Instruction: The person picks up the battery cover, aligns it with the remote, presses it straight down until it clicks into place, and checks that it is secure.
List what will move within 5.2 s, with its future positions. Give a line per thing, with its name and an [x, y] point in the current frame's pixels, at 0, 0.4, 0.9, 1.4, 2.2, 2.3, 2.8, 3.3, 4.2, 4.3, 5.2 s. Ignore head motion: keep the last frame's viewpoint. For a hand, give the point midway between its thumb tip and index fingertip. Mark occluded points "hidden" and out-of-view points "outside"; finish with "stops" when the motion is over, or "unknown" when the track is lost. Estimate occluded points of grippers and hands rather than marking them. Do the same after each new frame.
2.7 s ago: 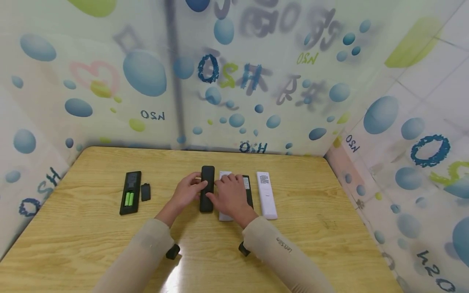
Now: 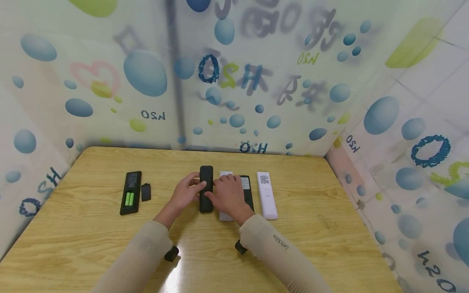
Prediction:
rounded black remote: [206, 189] [207, 190] [206, 189] [204, 188] [206, 189] [206, 189] [205, 189] [205, 196] [208, 201] stops
left hand: [201, 178] [201, 178] [200, 178] [199, 178] [200, 178] [200, 178] [198, 178] [200, 184] [202, 190] [202, 190] [196, 187]
right hand: [207, 190] [206, 191] [205, 190] [205, 191] [206, 191] [206, 191] [206, 189] [211, 190] [218, 194] stops

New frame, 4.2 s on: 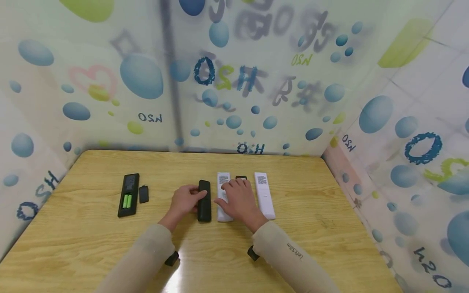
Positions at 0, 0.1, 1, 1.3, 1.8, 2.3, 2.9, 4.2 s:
left hand: [200, 190] [199, 191] [194, 188] [192, 188] [185, 185] [163, 181] [120, 182] [121, 187]
right hand: [215, 194] [215, 194] [214, 195] [213, 195] [212, 195] [195, 199] [169, 203] [141, 194]

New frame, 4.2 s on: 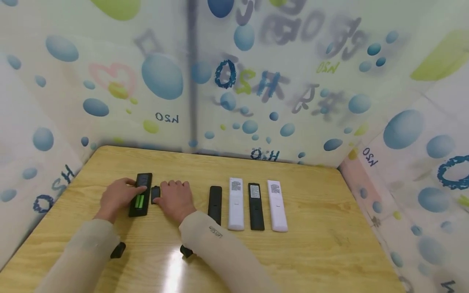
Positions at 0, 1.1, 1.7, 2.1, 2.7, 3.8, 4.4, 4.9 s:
rectangular black remote with green batteries: [141, 195] [143, 194] [151, 189] [169, 187] [191, 189] [199, 194] stops
small black battery cover: [155, 195] [158, 198] [169, 194] [188, 192] [206, 195] [202, 202] [198, 203] [198, 203]
left hand: [134, 186] [136, 185] [146, 180] [164, 176] [185, 180] [193, 184] stops
right hand: [154, 194] [153, 194] [161, 188] [179, 188] [200, 190] [196, 198] stops

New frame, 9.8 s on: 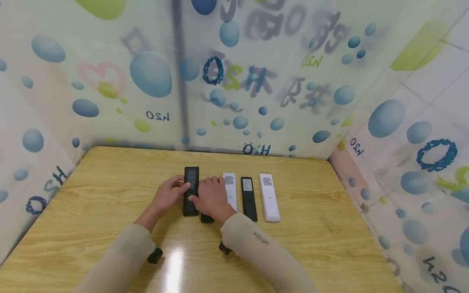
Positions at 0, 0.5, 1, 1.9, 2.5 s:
rectangular black remote with green batteries: [191, 191] [189, 192] [187, 197] [186, 200] [185, 201]
small black battery cover: [191, 201] [189, 202] [186, 207] stops
left hand: [185, 180] [183, 181] [182, 186] [179, 190] [173, 185]
right hand: [192, 191] [192, 190] [206, 188] [210, 190] [226, 185]

